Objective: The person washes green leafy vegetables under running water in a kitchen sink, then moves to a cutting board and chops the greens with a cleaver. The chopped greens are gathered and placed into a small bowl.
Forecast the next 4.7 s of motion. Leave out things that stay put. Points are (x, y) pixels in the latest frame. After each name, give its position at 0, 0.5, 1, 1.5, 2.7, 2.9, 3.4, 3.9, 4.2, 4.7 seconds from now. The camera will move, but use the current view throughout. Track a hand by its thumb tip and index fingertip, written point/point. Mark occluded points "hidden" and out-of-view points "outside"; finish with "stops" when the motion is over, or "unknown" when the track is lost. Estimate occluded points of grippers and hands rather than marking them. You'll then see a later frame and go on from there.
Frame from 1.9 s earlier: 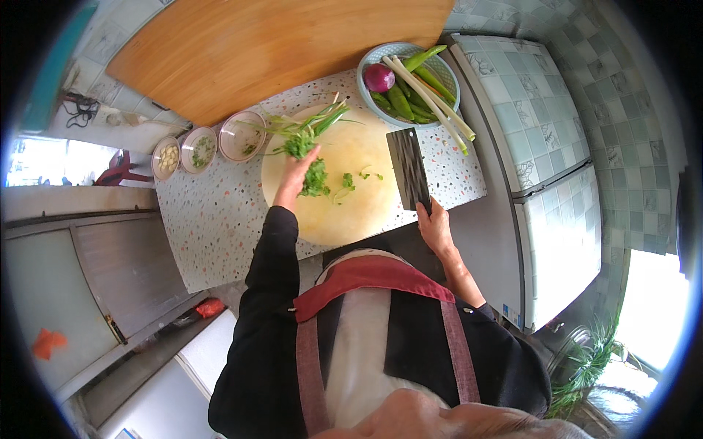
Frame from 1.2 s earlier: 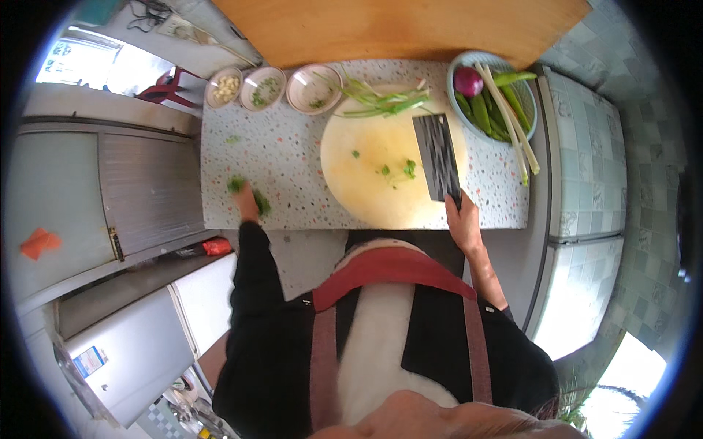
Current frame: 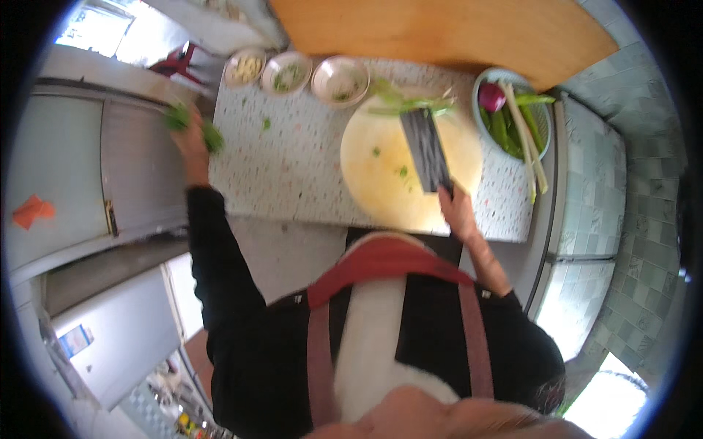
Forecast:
steel cleaver with dark handle: (426, 151) (444, 157) (466, 177) (467, 187) (464, 189) (468, 181) (456, 182) (437, 157) (436, 158) (426, 155)
bunch of cilantro: (194, 128) (197, 110) (365, 145) (410, 155) (405, 160) (405, 160) (399, 165) (403, 172) stops
left hand: (190, 114)/(187, 111) (195, 97)/(189, 96) (367, 151)/(369, 134) (419, 174)/(412, 129) (283, 107)/(281, 106) (385, 129)/(383, 126) (406, 178)/(415, 153) (423, 187)/(421, 157) (417, 182)/(418, 157) (418, 180)/(420, 158)
right hand: (442, 185)/(447, 178) (453, 196)/(456, 186) (465, 213)/(466, 210) (466, 222)/(467, 221) (463, 223)/(461, 231) (464, 218)/(465, 217) (458, 216)/(462, 217) (442, 192)/(446, 193) (444, 192)/(448, 192) (434, 188)/(440, 189)

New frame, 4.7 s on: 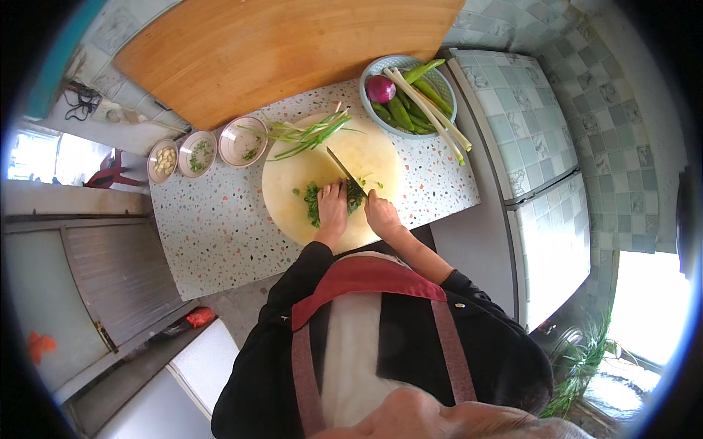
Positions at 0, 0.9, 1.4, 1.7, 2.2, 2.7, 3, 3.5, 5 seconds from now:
steel cleaver with dark handle: (347, 173) (350, 182) (351, 179) (344, 171) (342, 171) (343, 176) (347, 191) (346, 194) (337, 195)
left hand: (351, 199)/(343, 178) (345, 203)/(335, 183) (344, 199)/(340, 185) (344, 198)/(341, 190) (345, 199)/(341, 193) (338, 199)/(339, 193) (338, 203)/(336, 197) (340, 207)/(337, 203) (333, 208)/(330, 208)
right hand: (367, 199)/(373, 198) (370, 207)/(377, 207) (371, 207)/(378, 205) (365, 200)/(371, 199) (364, 199)/(370, 199) (363, 204)/(370, 203) (368, 215)/(375, 213) (367, 218)/(373, 216) (360, 217)/(365, 214)

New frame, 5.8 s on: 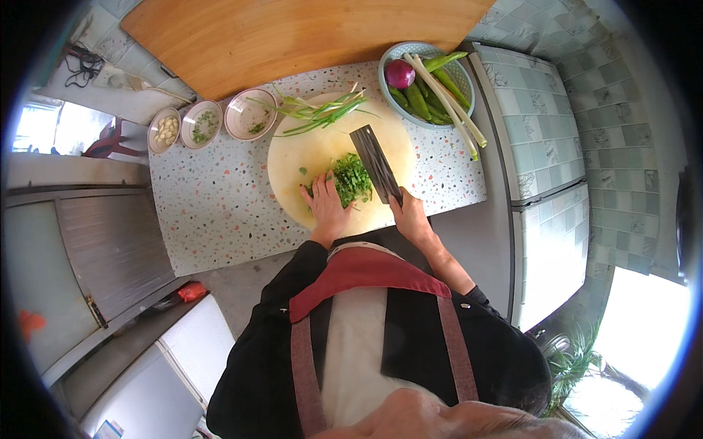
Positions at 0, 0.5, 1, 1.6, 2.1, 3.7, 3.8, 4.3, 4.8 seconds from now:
steel cleaver with dark handle: (376, 165) (380, 166) (383, 170) (337, 175) (344, 172) (340, 178) stops
left hand: (354, 202)/(329, 173) (341, 224)/(330, 173) (336, 197)/(327, 176) (337, 197)/(329, 180) (344, 192)/(335, 174) (339, 200)/(330, 183) (339, 201)/(330, 183) (340, 200)/(329, 182) (335, 207)/(331, 190)
right hand: (392, 197)/(395, 195) (396, 199)/(400, 198) (397, 202)/(400, 199) (361, 200)/(367, 198) (366, 199)/(373, 197) (364, 205)/(370, 202) stops

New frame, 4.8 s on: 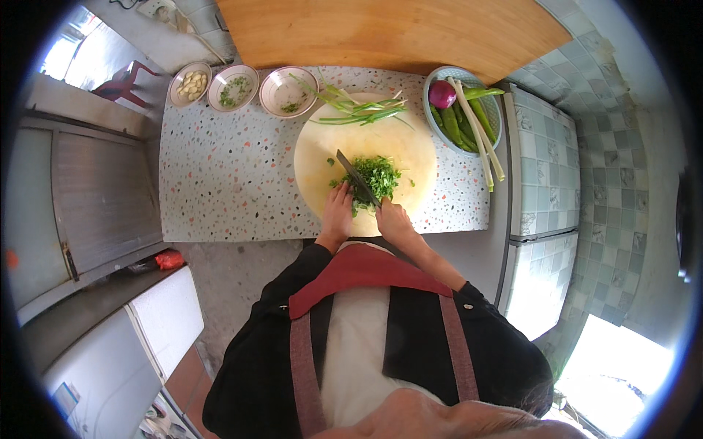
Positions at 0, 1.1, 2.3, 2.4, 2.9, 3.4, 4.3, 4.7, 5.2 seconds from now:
steel cleaver with dark handle: (357, 179) (348, 169) (387, 160) (402, 161) (422, 174) (429, 167) (432, 170) (409, 167) (386, 170)
bunch of cilantro: (370, 181) (367, 178) (360, 187) (365, 184) (357, 182) stops
left hand: (350, 205)/(349, 187) (350, 205)/(350, 192) (341, 197)/(339, 184) (351, 195)/(350, 182) (380, 209)/(380, 206) (340, 173)/(341, 169) (319, 158)/(318, 153) (325, 178)/(325, 174) (346, 201)/(331, 175)
right hand: (376, 207)/(382, 205) (370, 199)/(375, 196) (397, 195)/(402, 192) (408, 195)/(412, 192) (426, 209)/(429, 204) (430, 205)/(433, 199) (434, 206)/(435, 203) (417, 203)/(419, 200) (401, 205)/(404, 201)

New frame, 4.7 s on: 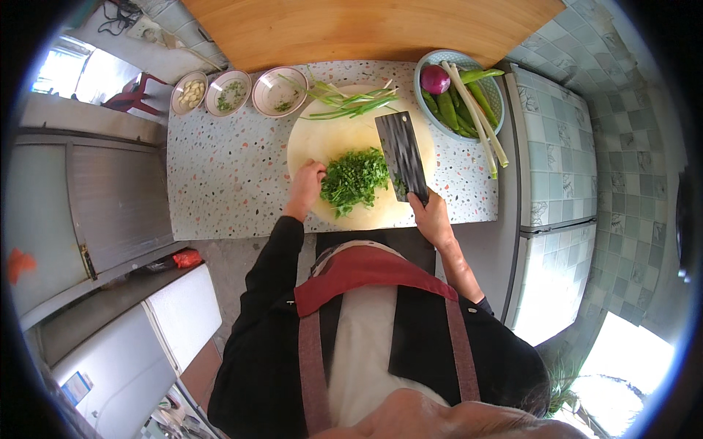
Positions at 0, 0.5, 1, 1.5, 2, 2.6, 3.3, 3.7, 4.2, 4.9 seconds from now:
steel cleaver with dark handle: (402, 157) (378, 161) (350, 171) (337, 166) (349, 172) (340, 159) (340, 175) (338, 177) (330, 171) (341, 176)
bunch of cilantro: (354, 180) (351, 177) (362, 172) (361, 171) (367, 171) (364, 166) (363, 170) stops
left hand: (322, 173)/(322, 169) (343, 195)/(326, 170) (341, 194)/(336, 180) (340, 203)/(340, 194) (347, 193)/(348, 187) (344, 193)/(345, 188) (342, 194)/(343, 191) (336, 195)/(337, 193) (332, 202)/(331, 196) (335, 189)/(334, 188)
right hand: (411, 194)/(414, 191) (394, 197)/(398, 193) (370, 203)/(375, 199) (359, 193)/(365, 190) (369, 198)/(375, 194) (364, 188)/(369, 185) (365, 198)/(371, 196) (363, 201)/(369, 197) (354, 198)/(358, 193) (365, 203)/(370, 198)

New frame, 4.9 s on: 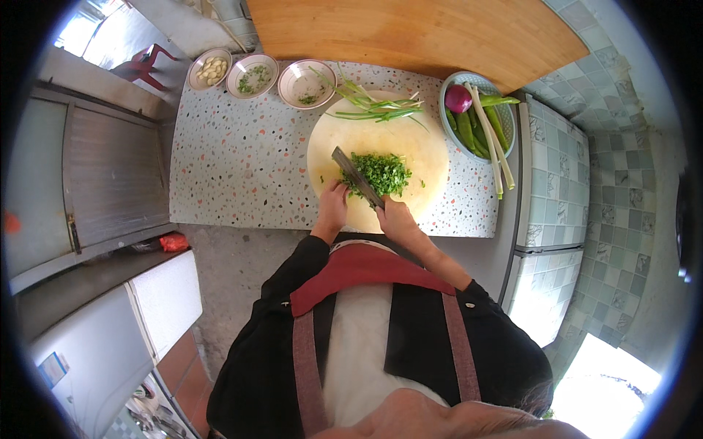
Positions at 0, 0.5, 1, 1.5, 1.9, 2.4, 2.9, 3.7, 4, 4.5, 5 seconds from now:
steel cleaver with dark handle: (357, 178) (345, 179) (339, 180) (362, 171) (365, 174) (353, 173) (397, 162) (386, 177) (387, 159) (383, 192) (385, 209)
left hand: (349, 189)/(348, 188) (334, 190)/(336, 187) (325, 193)/(321, 193) (341, 187)/(337, 178) (335, 178)/(329, 173) (330, 175)/(324, 178) (346, 173)/(344, 166) (356, 181)/(356, 177) (360, 167)/(357, 163) (355, 200)/(356, 195) (358, 212)/(359, 209)
right hand: (377, 207)/(382, 203) (366, 205)/(371, 201) (360, 207)/(364, 203) (379, 202)/(384, 194) (379, 207)/(384, 201) (369, 202)/(372, 197) (413, 195)/(417, 192) (405, 174)/(408, 170) (407, 162)/(407, 159) (408, 196)/(406, 192) (404, 211)/(404, 207)

